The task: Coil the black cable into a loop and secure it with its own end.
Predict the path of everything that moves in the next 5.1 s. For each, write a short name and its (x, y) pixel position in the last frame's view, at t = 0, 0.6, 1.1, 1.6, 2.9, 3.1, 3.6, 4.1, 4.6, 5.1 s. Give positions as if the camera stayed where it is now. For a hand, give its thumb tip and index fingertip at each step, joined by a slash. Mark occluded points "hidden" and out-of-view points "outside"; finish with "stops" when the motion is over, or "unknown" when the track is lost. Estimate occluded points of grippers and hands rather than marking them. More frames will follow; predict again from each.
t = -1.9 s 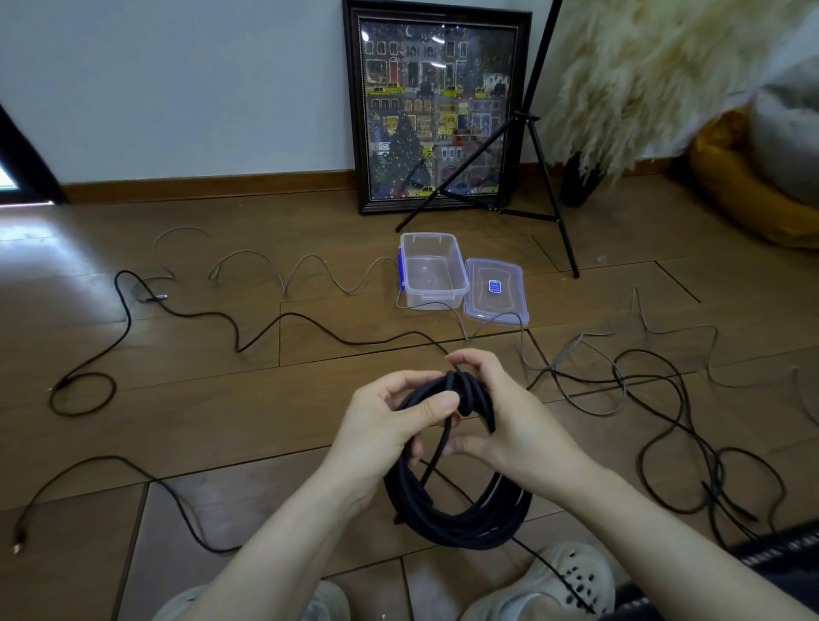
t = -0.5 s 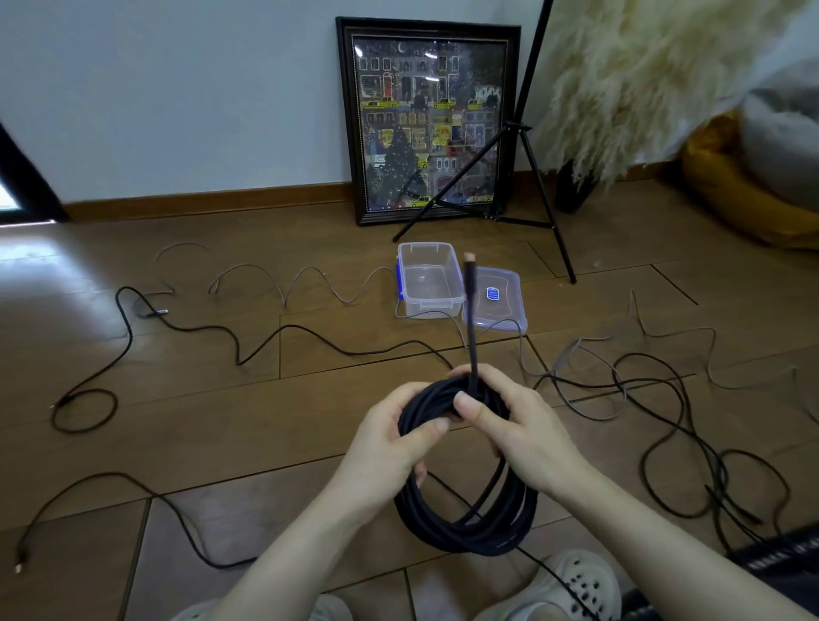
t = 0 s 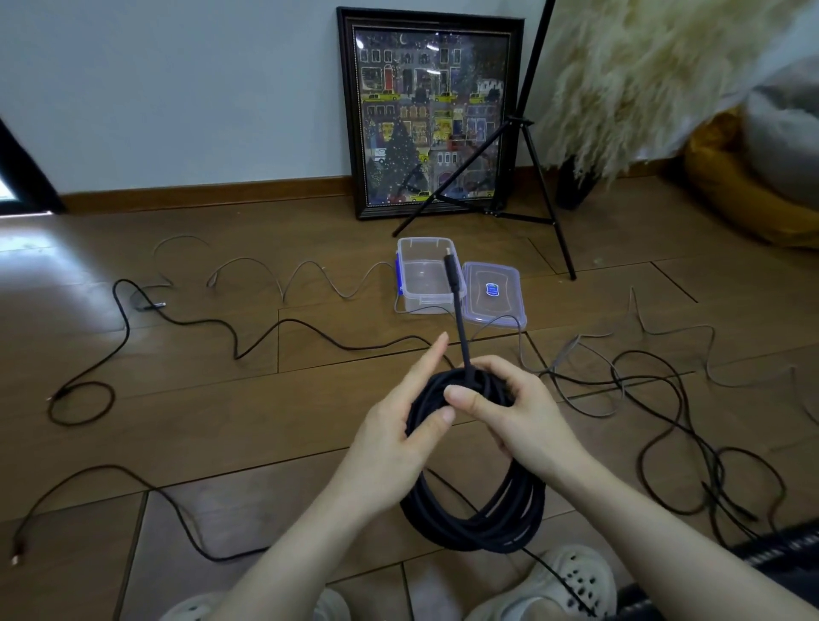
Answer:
thick black coiled cable: (471, 464) (463, 463) (452, 454) (447, 452) (454, 433) (453, 436) (455, 445) (452, 441) (453, 447) (451, 450)
left hand: (457, 406)/(449, 332) (426, 410)/(440, 337) (433, 416)/(451, 358) (436, 404)/(431, 384) (438, 418)/(432, 340) (447, 421)/(430, 342) (442, 400)/(436, 359) (449, 389)/(445, 348) (461, 397)/(437, 349) (464, 397)/(446, 335)
right hand: (445, 388)/(452, 379) (428, 416)/(447, 369) (441, 419)/(448, 363) (453, 424)/(447, 363) (464, 388)/(471, 373) (460, 391)/(468, 377) (456, 389)/(461, 385) (461, 379)/(451, 358) (464, 379)/(448, 363) (456, 385)/(452, 366)

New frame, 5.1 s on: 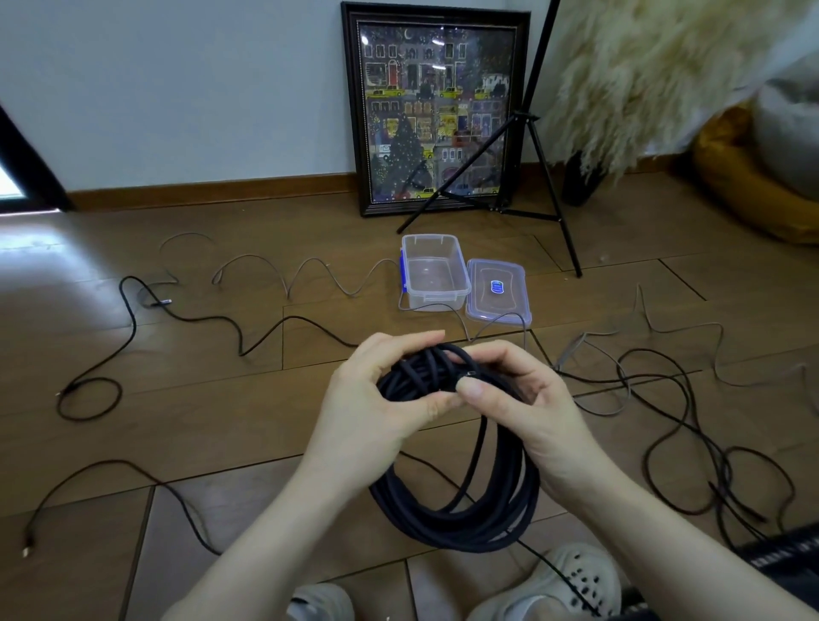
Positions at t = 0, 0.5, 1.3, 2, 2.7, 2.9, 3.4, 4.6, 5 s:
thick black coiled cable: (454, 448) (466, 458) (456, 445) (456, 455) (456, 458) (450, 458) (455, 455) (457, 466) (458, 410)
left hand: (467, 395)/(450, 332) (472, 403)/(454, 357) (451, 384)/(433, 351) (458, 394)/(426, 367) (464, 391)/(429, 368) (457, 389)/(423, 368) (455, 390)/(429, 360) (444, 378)/(443, 360) (449, 371)/(429, 348)
right hand: (459, 383)/(455, 364) (466, 386)/(464, 371) (469, 370)/(464, 364) (470, 378)/(465, 371) (472, 385)/(476, 387) (466, 396)/(463, 391) (456, 380)/(431, 367) (447, 422)/(432, 385) (474, 379)/(450, 355)

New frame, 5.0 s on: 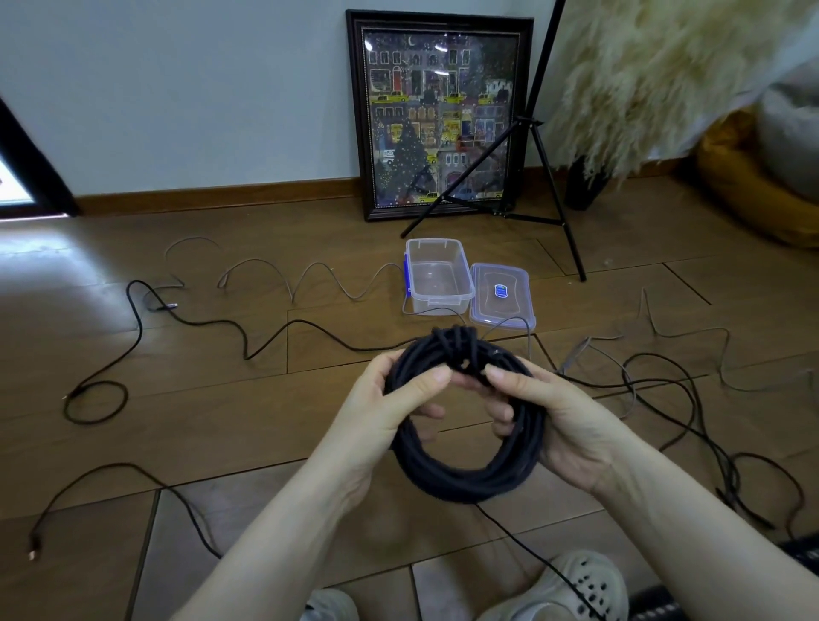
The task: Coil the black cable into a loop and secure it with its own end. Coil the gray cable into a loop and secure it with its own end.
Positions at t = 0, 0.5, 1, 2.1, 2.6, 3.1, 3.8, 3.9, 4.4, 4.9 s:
thick black coiled cable: (466, 415) (448, 382) (447, 347) (393, 243) (384, 257) (366, 276) (360, 281) stops
long gray cable: (321, 264) (321, 264) (321, 264) (321, 264) (321, 264) (313, 290) (308, 308) (308, 308) (308, 308) (310, 325)
left hand: (457, 376)/(436, 353) (425, 376)/(395, 331) (415, 372)/(394, 315) (351, 229)/(346, 225) (373, 286)/(370, 285) (349, 280)/(350, 280) (345, 282)/(331, 267) (346, 285)/(331, 271) (323, 264)/(322, 257) (308, 308)/(304, 308)
right hand: (481, 384)/(457, 360) (480, 399)/(466, 351) (477, 348)/(481, 318) (406, 244)/(417, 225) (396, 255)/(404, 239) (379, 273)/(387, 260) (375, 282)/(377, 272) (374, 286)/(372, 274) (341, 283)/(331, 263) (309, 316)/(302, 309)

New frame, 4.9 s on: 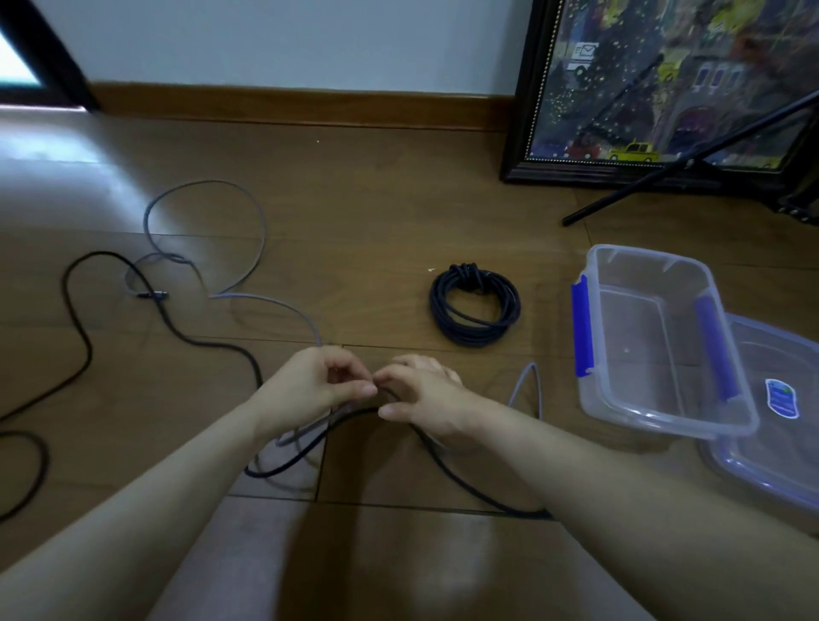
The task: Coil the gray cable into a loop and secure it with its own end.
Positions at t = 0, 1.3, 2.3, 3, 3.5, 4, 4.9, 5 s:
long gray cable: (377, 388) outside hidden hidden hidden hidden hidden hidden

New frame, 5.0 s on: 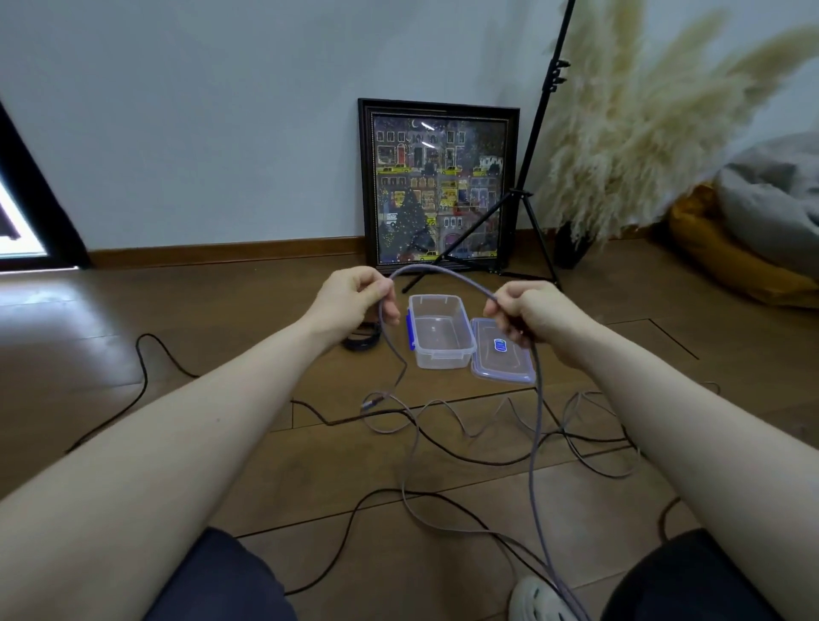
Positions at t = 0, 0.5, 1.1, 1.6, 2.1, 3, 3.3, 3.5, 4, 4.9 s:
long gray cable: (454, 274) (521, 360) (477, 298) (473, 300) (493, 330) (408, 309) (445, 383) (441, 377) (482, 384) outside
left hand: (385, 284)/(392, 301) (431, 280)/(434, 297) (417, 289)/(422, 306) (372, 282)/(365, 298) (430, 277)/(424, 291) (290, 276)/(288, 302) (394, 277)/(410, 290) (452, 305)/(460, 328) (479, 339)/(512, 391) (514, 610)/outside
right hand: (504, 300)/(486, 315) (465, 279)/(458, 309) (534, 318)/(525, 328) (569, 329)/(561, 331) (488, 325)/(491, 280) (508, 337)/(508, 345) (479, 366)/(479, 362) (467, 364)/(469, 362) (525, 354)/(519, 353) outside/(595, 615)

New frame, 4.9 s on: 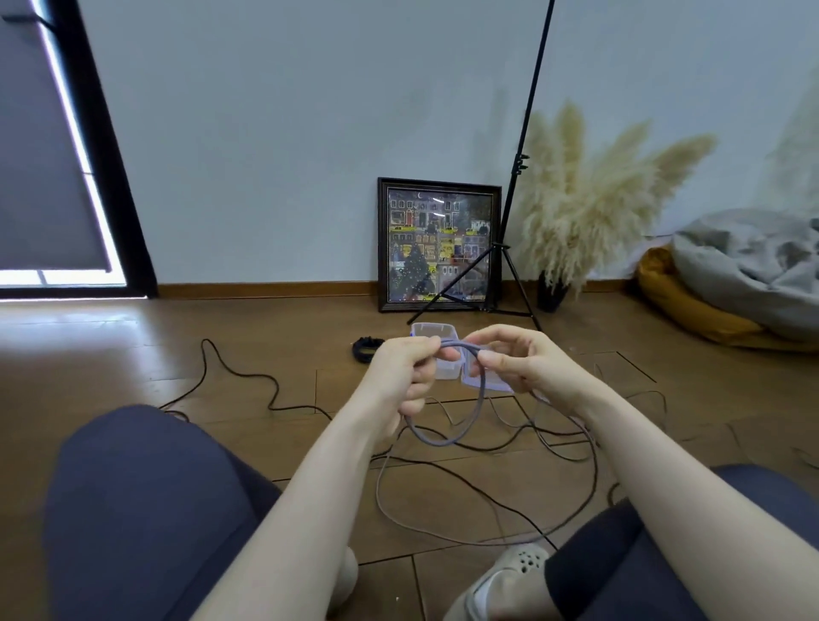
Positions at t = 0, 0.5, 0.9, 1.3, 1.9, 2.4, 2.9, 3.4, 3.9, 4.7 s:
long gray cable: (450, 391) (455, 398) (466, 431) (453, 436) (414, 462) (386, 432) (399, 479) (401, 464) (386, 454) (406, 495)
left hand: (435, 340)/(454, 360) (463, 343)/(470, 378) (438, 399)/(466, 414) (422, 402)/(459, 410) (379, 424)/(405, 440) (312, 414)/(341, 421) (351, 424)/(377, 438) (355, 429)/(376, 446) (333, 425)/(357, 442) (362, 447)/(380, 458)
right hand: (474, 351)/(465, 345) (492, 345)/(500, 352) (469, 373)/(464, 391) (484, 393)/(470, 417) (455, 446)/(439, 462) (544, 438)/(542, 436) (460, 508)/(452, 517) (449, 473)/(437, 474) (477, 447)/(486, 453) (458, 480)/(459, 479)

